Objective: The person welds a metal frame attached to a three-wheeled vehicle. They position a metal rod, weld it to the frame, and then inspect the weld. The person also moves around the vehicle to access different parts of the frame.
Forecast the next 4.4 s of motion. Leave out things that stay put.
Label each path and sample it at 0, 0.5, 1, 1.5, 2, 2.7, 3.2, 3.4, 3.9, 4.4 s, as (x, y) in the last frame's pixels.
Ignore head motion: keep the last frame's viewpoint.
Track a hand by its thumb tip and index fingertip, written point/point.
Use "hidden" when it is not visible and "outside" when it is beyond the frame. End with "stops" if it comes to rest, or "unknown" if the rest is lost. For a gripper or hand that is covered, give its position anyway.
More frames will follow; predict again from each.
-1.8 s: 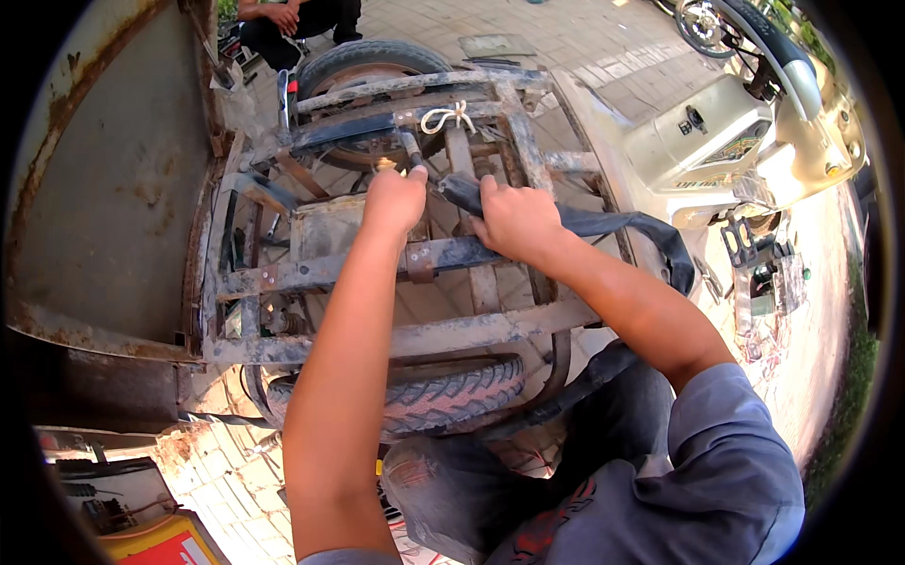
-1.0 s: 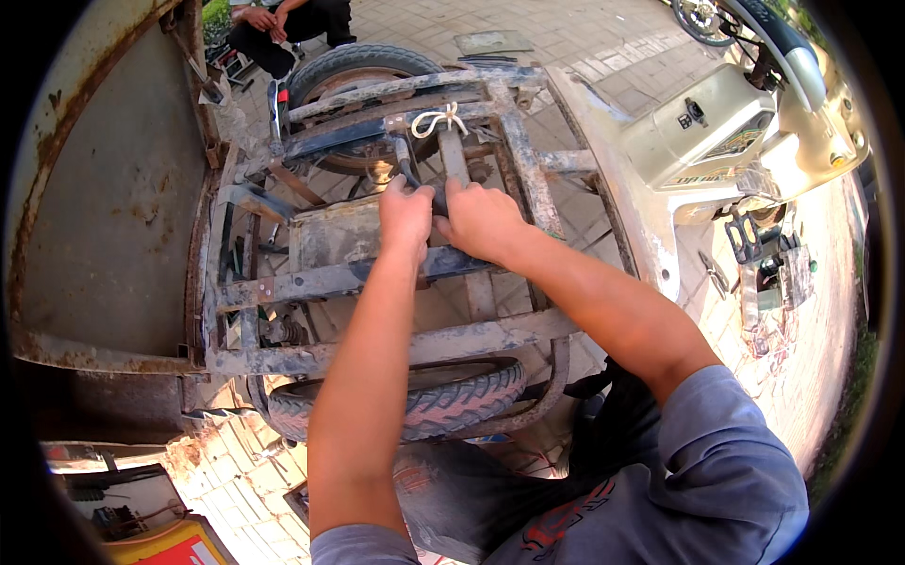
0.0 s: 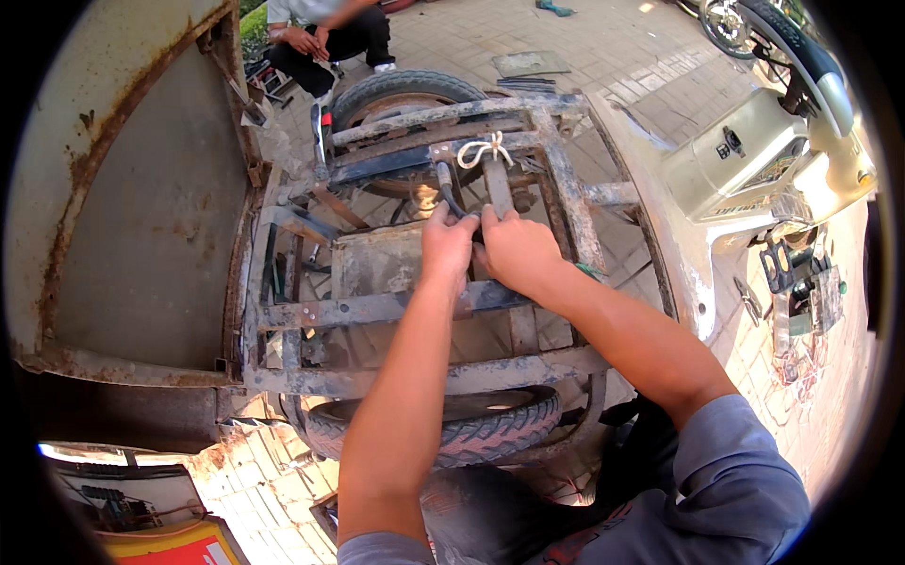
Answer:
left hand: (475, 215)/(468, 204) (479, 219)/(470, 231) (479, 219)/(472, 233) (474, 217)/(465, 226) (473, 218)/(464, 222) (464, 217)/(450, 219) (466, 200)/(448, 166) (468, 201)/(450, 167) (467, 201)/(442, 168) (461, 211)/(425, 181)

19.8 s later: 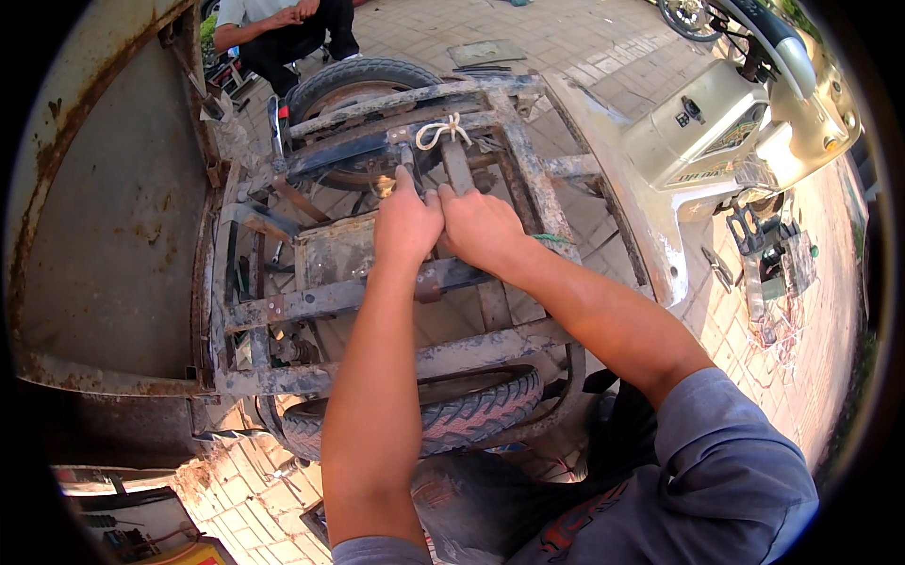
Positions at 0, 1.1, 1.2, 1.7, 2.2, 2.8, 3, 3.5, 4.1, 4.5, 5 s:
black welding torch with cable: (430, 195) (429, 196) (430, 196) (430, 195) (429, 195) (428, 195) (428, 197) (429, 196) (409, 200) stops
left hand: (432, 192)/(396, 171) (431, 193)/(397, 171) (432, 192)/(397, 171) (432, 191)/(399, 171) (429, 192)/(395, 168) (430, 194)/(396, 171) (430, 195)/(395, 171) (430, 194)/(395, 168) (409, 195)/(372, 172) (411, 192)/(377, 169) (413, 189)/(380, 168)
right hand: (448, 220)/(455, 208) (448, 219)/(455, 209) (448, 217)/(455, 209) (450, 217)/(456, 210) (451, 221)/(455, 213) (450, 221)/(455, 212) (447, 221)/(455, 212) (449, 219)/(455, 211) (419, 233)/(428, 219) (423, 231)/(431, 213) (428, 222)/(435, 212)

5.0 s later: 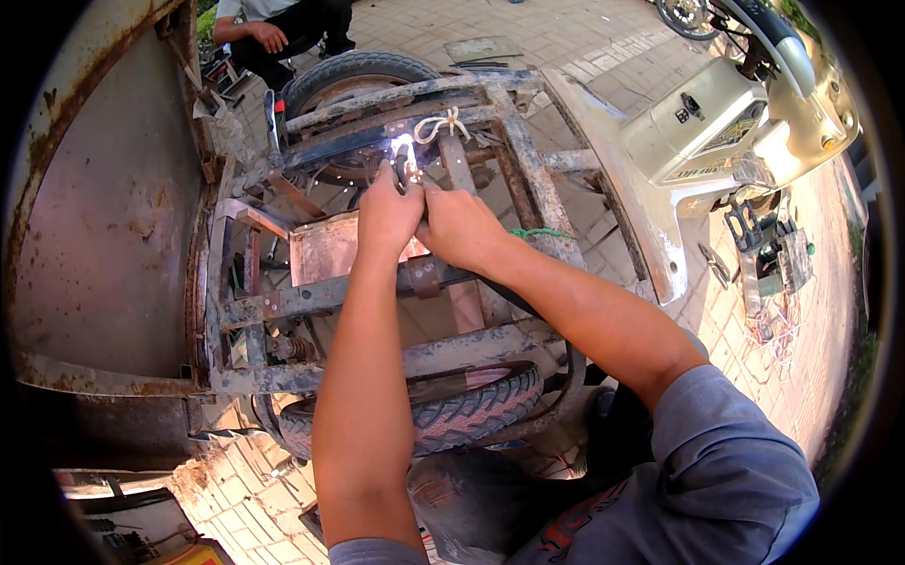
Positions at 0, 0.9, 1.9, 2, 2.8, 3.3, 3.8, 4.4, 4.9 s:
left hand: (412, 184)/(378, 162) (413, 186)/(379, 163) (420, 186)/(398, 177) (421, 186)/(398, 173) (423, 186)/(394, 171) (423, 186)/(393, 168) (423, 184)/(400, 173) (423, 185)/(388, 166) (423, 185)/(392, 167)

